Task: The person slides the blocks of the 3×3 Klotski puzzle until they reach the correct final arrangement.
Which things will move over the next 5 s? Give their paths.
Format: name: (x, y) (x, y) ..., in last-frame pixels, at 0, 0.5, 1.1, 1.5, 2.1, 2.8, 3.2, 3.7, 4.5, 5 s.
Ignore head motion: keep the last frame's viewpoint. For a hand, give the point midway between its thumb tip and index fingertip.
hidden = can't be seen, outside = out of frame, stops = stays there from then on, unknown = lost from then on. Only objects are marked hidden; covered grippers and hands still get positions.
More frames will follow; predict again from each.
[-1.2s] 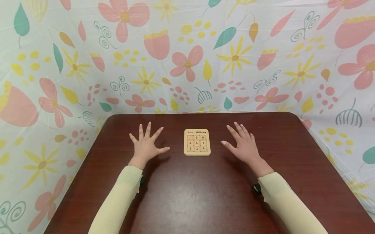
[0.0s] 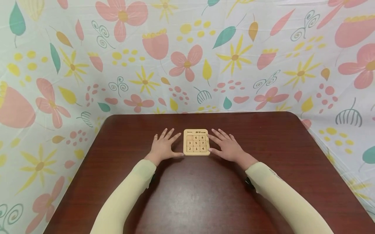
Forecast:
right hand: (214, 142) (211, 143) (207, 143) (206, 144) (204, 144) unknown

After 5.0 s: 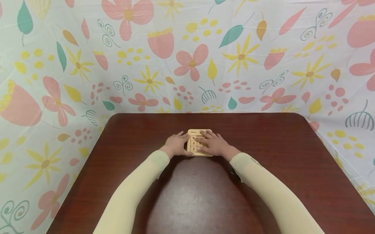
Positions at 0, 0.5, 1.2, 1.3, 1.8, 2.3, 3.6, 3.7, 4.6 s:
right hand: (202, 144) (208, 143) (216, 144) (216, 144) unknown

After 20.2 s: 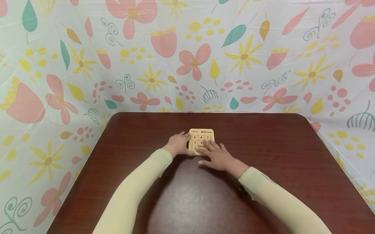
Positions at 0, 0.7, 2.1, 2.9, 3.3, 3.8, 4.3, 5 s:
right hand: (204, 156) (206, 156) (211, 156) (212, 156) (210, 153) (205, 150) stops

